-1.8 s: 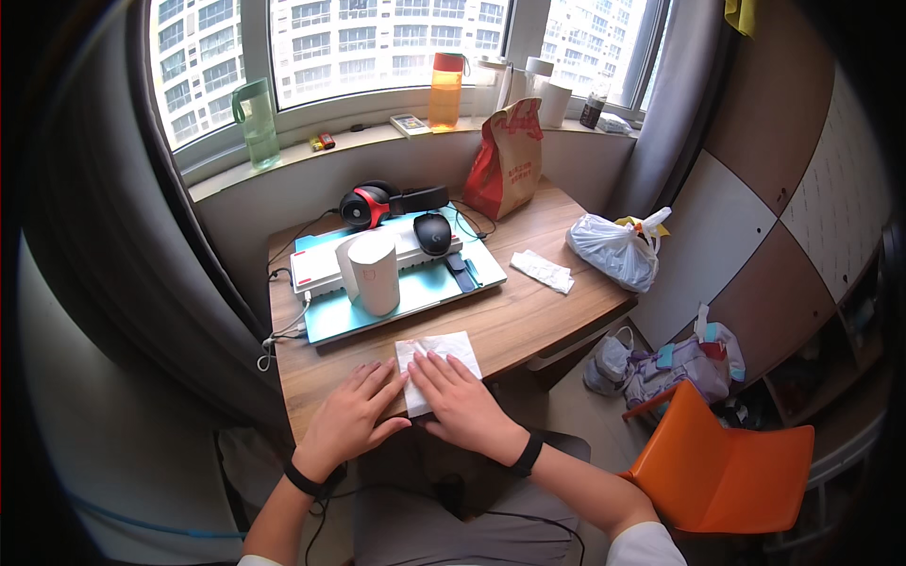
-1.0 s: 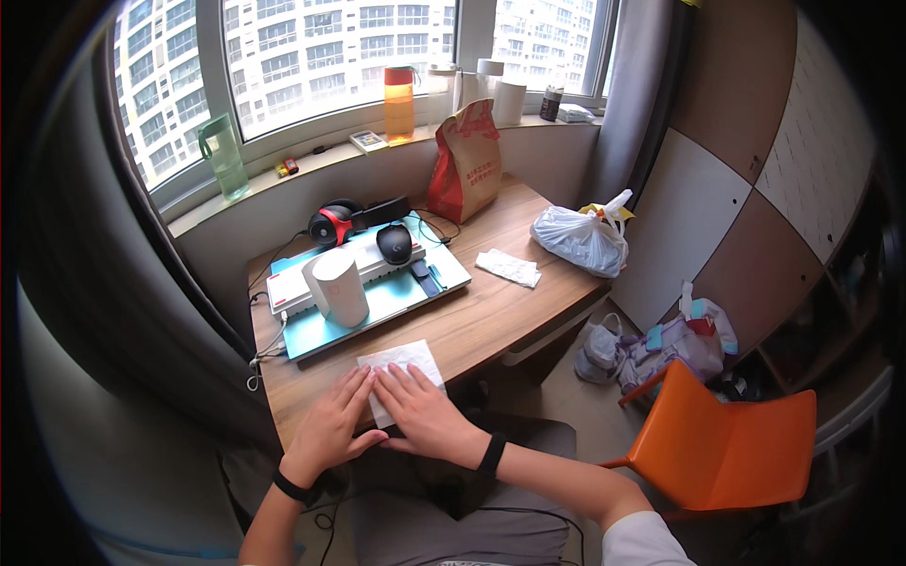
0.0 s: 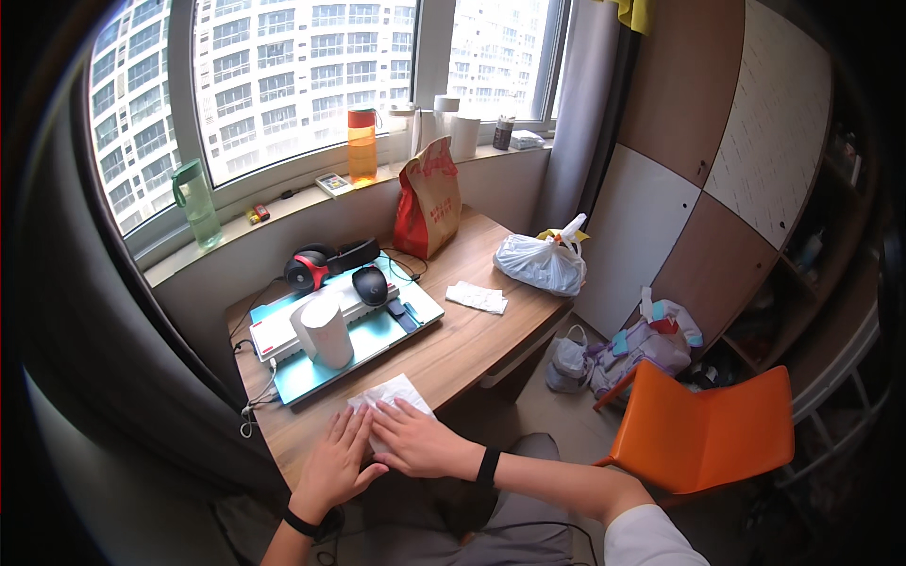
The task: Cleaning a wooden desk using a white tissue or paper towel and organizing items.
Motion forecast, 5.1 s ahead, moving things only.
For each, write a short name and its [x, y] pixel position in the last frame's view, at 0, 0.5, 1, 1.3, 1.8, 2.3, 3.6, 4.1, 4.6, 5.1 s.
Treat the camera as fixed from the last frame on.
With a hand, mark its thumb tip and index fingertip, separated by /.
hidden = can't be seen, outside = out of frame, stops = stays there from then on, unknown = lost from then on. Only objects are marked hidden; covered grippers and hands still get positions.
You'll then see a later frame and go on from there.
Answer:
white square paper tissue: [392, 400] [369, 438] [360, 432] [403, 419] [441, 271] [467, 272] [473, 243] [479, 254] [501, 255] [465, 272]
left hand: [388, 469]/[367, 413] [362, 489]/[347, 442] [369, 471]/[347, 431] [425, 453]/[401, 417] [445, 292]/[436, 273] [485, 285]/[469, 275] [487, 258]/[477, 246] [492, 264]/[482, 262] [511, 262]/[504, 264] [476, 285]/[467, 281]
right hand: [381, 453]/[372, 414] [486, 415]/[476, 398] [671, 313]/[665, 306] [744, 309]/[737, 306] [745, 332]/[739, 333] [738, 289]/[732, 295] [718, 255]/[716, 266] [730, 240]/[728, 249] [722, 239]/[720, 247] [712, 249]/[709, 258]

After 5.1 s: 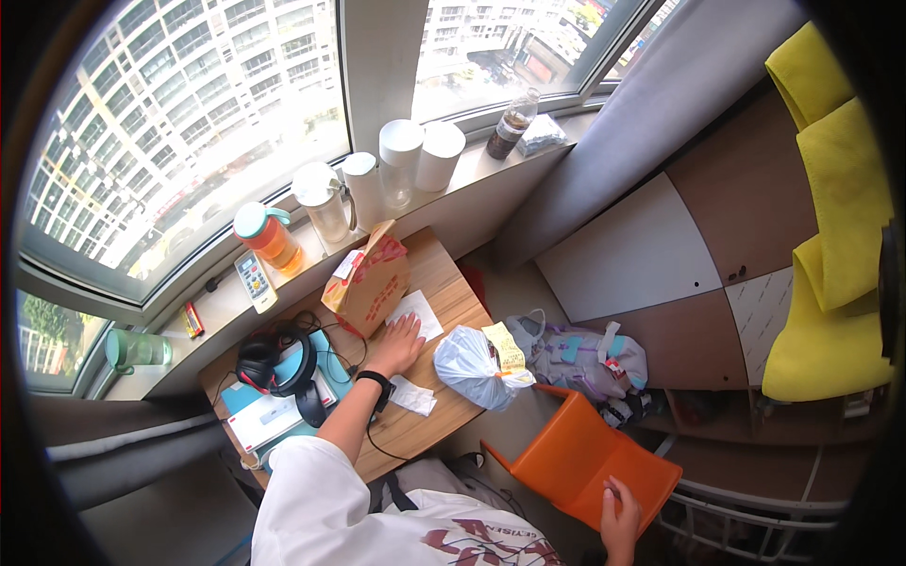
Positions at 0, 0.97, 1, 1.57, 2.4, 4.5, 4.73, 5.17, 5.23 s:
white square paper tissue: [415, 314] [441, 285] [438, 285] [417, 311] [366, 430] hidden hidden hidden hidden
left hand: [421, 341]/[416, 321] [447, 306]/[444, 291] [443, 310]/[441, 292] [404, 317]/[405, 312] [388, 451]/[371, 434] [526, 460]/[509, 463] [590, 478]/[573, 479] [651, 531]/[640, 532] [652, 532]/[642, 533]
right hand: [610, 491]/[611, 481] [606, 519]/[608, 510] [605, 520]/[608, 511] [617, 520]/[618, 510] [626, 523]/[625, 514] [622, 561]/outside outside outside outside

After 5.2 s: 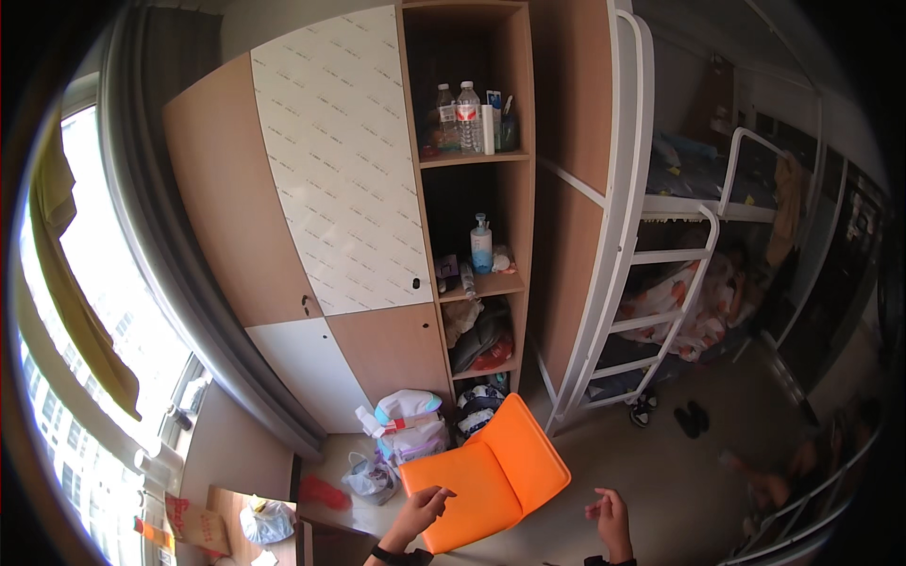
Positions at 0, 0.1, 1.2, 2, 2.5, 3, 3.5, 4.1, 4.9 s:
clear water bottle with red and white label: [469, 119] [469, 119] [469, 119] [469, 119] [458, 114] [464, 112] [464, 115] [440, 147] [526, 413]
left hand: [444, 490]/[455, 497] [448, 489]/[459, 496] [371, 425]/[370, 408] [472, 132]/[444, 119] [466, 123]/[438, 118] [471, 126]/[445, 121] [476, 125]/[453, 128] [449, 164]/[434, 155] [525, 441]/[504, 410]
right hand: [605, 496]/[594, 493] [606, 493]/[597, 490] [557, 418]/[572, 389] [614, 361]/[618, 339] [658, 376]/[662, 361] [667, 388]/[677, 375] [647, 389]/[660, 372] [638, 375]/[646, 362] [531, 441]/[511, 387]

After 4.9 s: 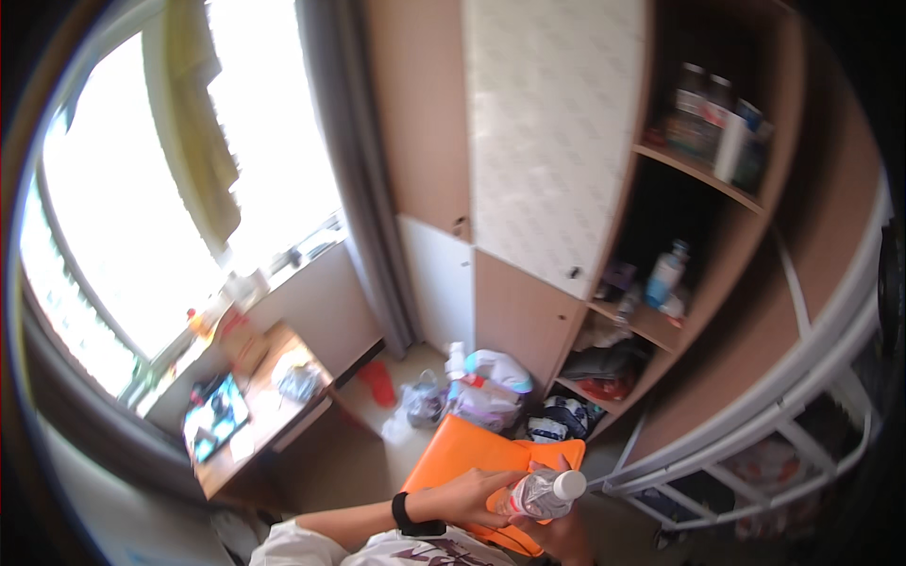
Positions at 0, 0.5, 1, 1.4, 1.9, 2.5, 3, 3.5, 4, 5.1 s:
clear water bottle with red and white label: [538, 495] [371, 467] [251, 441] [221, 455] [188, 444] [130, 400] [140, 399] [143, 398] [128, 372] hidden
left hand: [509, 516]/[525, 473] [395, 494]/[401, 456] [288, 464]/[274, 434] [260, 476]/[242, 458] [221, 458]/[203, 448] [141, 398]/[133, 404] [150, 397]/[145, 406] [156, 400]/[148, 407] [162, 416]/[164, 429] [367, 466]/[367, 459]
right hand: [505, 527]/[551, 460] [389, 489]/[400, 461] [280, 464]/[284, 417] [301, 441]/[302, 419] [242, 435]/[237, 419] [214, 396]/[217, 384] [224, 392]/[227, 382] [228, 376]/[233, 373] [249, 384]/[258, 392] outside

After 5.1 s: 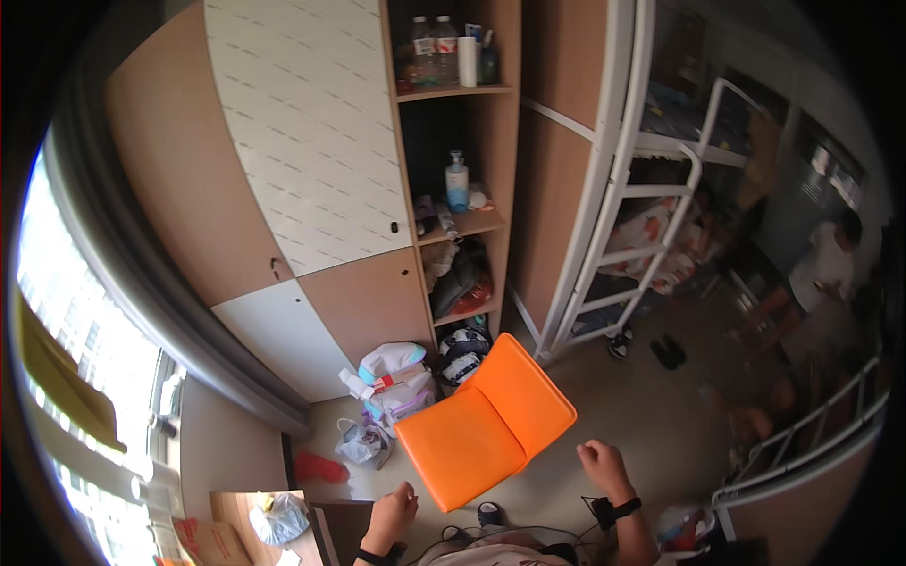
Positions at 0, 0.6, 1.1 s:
left hand: [415, 500]/[408, 496] [454, 497]/[448, 493] [587, 386]/[580, 373]
right hand: [578, 450]/[585, 455] [631, 456]/[633, 457] [631, 415]/[630, 397]

